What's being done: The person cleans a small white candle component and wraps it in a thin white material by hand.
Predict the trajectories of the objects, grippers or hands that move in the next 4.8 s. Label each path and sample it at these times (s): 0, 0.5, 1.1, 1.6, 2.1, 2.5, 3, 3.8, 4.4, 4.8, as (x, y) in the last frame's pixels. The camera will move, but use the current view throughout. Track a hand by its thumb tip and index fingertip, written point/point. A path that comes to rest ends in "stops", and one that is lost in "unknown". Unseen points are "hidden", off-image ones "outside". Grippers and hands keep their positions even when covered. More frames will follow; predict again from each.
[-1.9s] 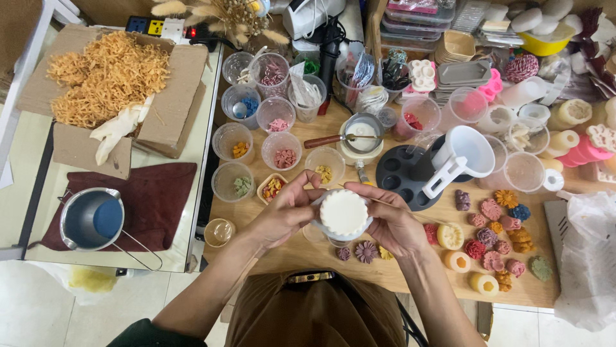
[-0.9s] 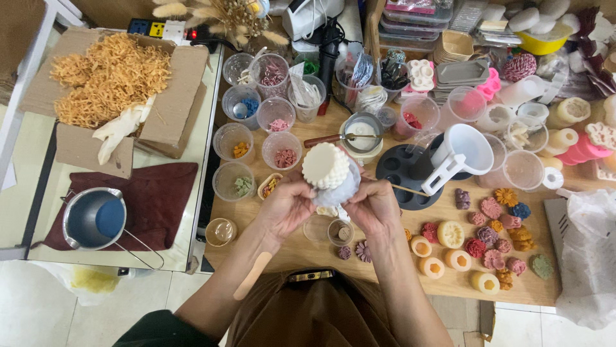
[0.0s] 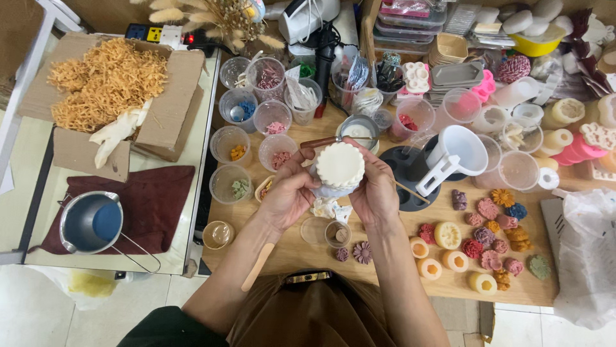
white textured candle in a translucent silicone mold: (338, 170) (344, 170) (342, 169) (373, 248) (365, 203) (319, 193) (321, 204) (323, 197) (316, 182) (312, 180)
thin wooden skewer: (402, 187) (400, 184) (417, 233) (433, 279) (406, 261) (366, 229) (353, 225) (359, 215) (347, 198) (339, 198)
left hand: (314, 182)/(314, 156) (311, 176)/(317, 152) (316, 159)/(330, 152) (347, 108)/(359, 106) (354, 176)/(362, 153) (303, 187)/(312, 166) (309, 188)/(320, 169) (315, 173)/(328, 176) (305, 152)/(316, 161) (302, 151)/(312, 156)
right hand: (360, 157)/(347, 141) (360, 161)/(348, 149) (380, 157)/(370, 141) (404, 232)/(387, 218) (394, 215)/(396, 194) (320, 213)/(358, 166) (317, 227)/(326, 182) (331, 210)/(333, 180) (313, 196)/(322, 163) (306, 196)/(307, 159)

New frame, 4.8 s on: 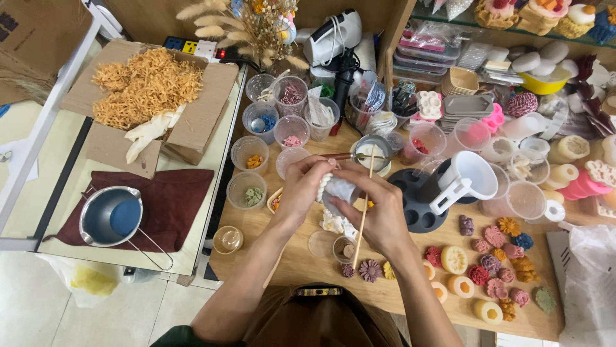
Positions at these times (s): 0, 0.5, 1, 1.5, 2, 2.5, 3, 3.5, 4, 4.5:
white textured candle in a translucent silicone mold: (337, 191) (333, 193) (335, 199) (332, 197) (321, 185) (327, 188) (268, 210) (300, 241) (319, 230) (312, 224)
thin wooden skewer: (365, 207) (354, 203) (358, 208) (354, 200) (455, 202) (405, 207) (316, 244) (322, 243) hidden hidden
crumpled white tissue: (337, 224) (337, 224) (337, 224) (337, 224) (337, 224) (337, 224) (337, 224) (337, 224) (337, 224) (350, 220)
left hand: (328, 164)/(336, 170) (328, 167)/(337, 171) (331, 170)/(337, 178) (331, 168)/(340, 177) (312, 159)/(327, 159) (323, 157)/(333, 161) (250, 187)/(263, 189) (304, 250)/(305, 230) (326, 239)/(327, 218) (317, 235)/(311, 210)
right hand: (332, 205)/(336, 170) (344, 202)/(335, 182) (337, 202)/(329, 189) (340, 203)/(327, 187) (422, 175)/(397, 161) (372, 190)/(375, 186) (309, 245)/(310, 252) (359, 268)/(355, 266) (365, 260)/(362, 255) (364, 230)/(364, 232)

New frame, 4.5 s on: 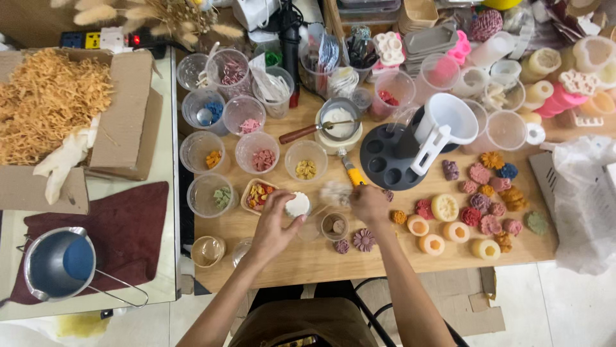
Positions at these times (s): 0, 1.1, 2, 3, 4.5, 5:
crumpled white tissue: (337, 194) (393, 174) (400, 176) (390, 152) (371, 165) (370, 167)
left hand: (306, 215)/(293, 191) (368, 190)/(347, 155) (372, 193)/(352, 149) (369, 181)/(340, 142) (367, 199)/(355, 189) (378, 204)/(356, 181)
right hand: (354, 194)/(354, 195) (368, 188)/(351, 184) (377, 183)/(359, 176) (377, 186)/(361, 174) (372, 196)/(369, 180) (379, 204)/(368, 188)

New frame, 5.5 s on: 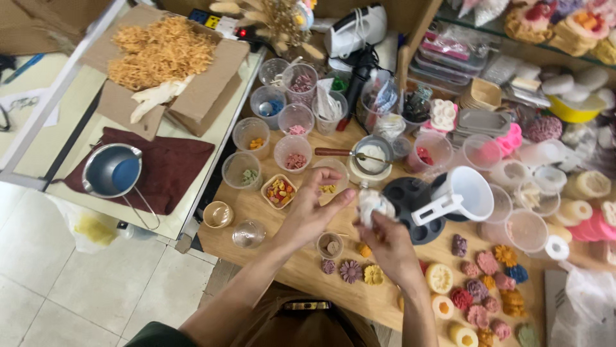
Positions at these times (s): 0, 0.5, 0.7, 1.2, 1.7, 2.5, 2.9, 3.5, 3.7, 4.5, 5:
crumpled white tissue: (373, 206) (350, 212) (384, 225) stops
white latex glove: (157, 97) (157, 97) (157, 97) (151, 73) (167, 92) (234, 184) (254, 183) (266, 195) (247, 190) (230, 194) (251, 174)
left hand: (351, 193)/(340, 177) (270, 197)/(268, 191) (193, 164)/(186, 152) (93, 47)/(104, 45) (63, 48)/(113, 56) (189, 163)/(196, 160) (221, 191)/(224, 188) (231, 191)/(244, 186) (198, 192)/(225, 180) (187, 186)/(185, 189) (214, 205)/(221, 153)
right hand: (367, 221)/(361, 220) (342, 222)/(351, 217) (305, 210)/(311, 186) (186, 177)/(191, 154) (141, 92)/(149, 99) (210, 173)/(229, 154) (263, 179)/(267, 169) (252, 166)/(248, 166) (226, 150)/(223, 160) (211, 182)/(221, 190) (218, 187)/(189, 179)

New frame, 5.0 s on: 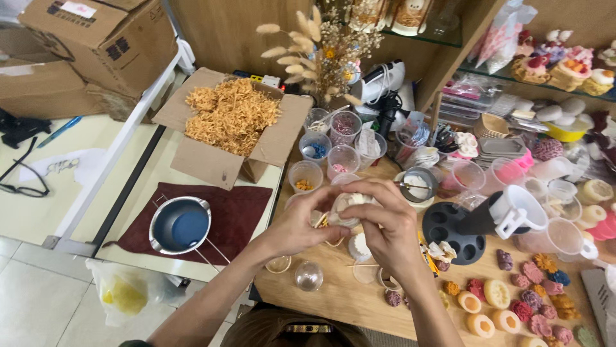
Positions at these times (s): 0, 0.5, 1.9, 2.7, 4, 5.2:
white latex glove: (350, 209) (368, 204) (356, 218) (372, 232) (359, 211) (376, 200)
left hand: (345, 237)/(343, 190) (370, 221)/(366, 197) (342, 226)/(340, 200) (359, 225)/(352, 216) (359, 204)/(357, 199) (355, 208)/(354, 204)
right hand: (362, 217)/(344, 211) (387, 208)/(394, 201) (374, 239)/(376, 230) (383, 211)/(386, 202) (374, 214)/(381, 195) (402, 201)/(404, 200)

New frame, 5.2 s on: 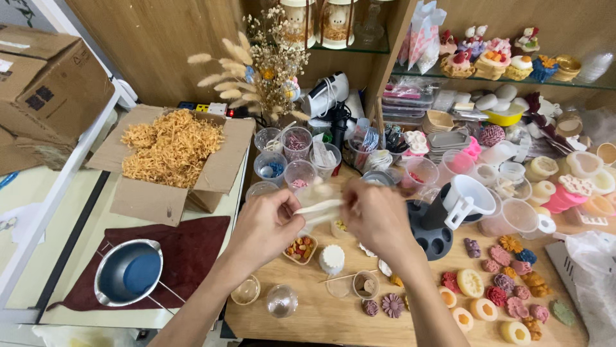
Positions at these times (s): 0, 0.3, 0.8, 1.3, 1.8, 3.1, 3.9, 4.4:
white latex glove: (319, 206) (307, 240) (301, 208) (306, 239) (307, 217) (314, 235) (323, 242) (322, 219)
left hand: (297, 218)/(296, 214) (303, 224)/(295, 220) (293, 185)/(306, 183) (278, 186)/(280, 203) (264, 187)/(285, 195) (299, 222)/(323, 232) (319, 244)/(325, 245) (320, 229)/(319, 226)
right hand: (345, 203)/(346, 201) (322, 243)/(327, 239) (385, 185)/(376, 181) (353, 223)/(335, 220) (311, 246)/(340, 203) (317, 236)/(326, 239) (326, 224)/(327, 227) (326, 231)/(326, 238)

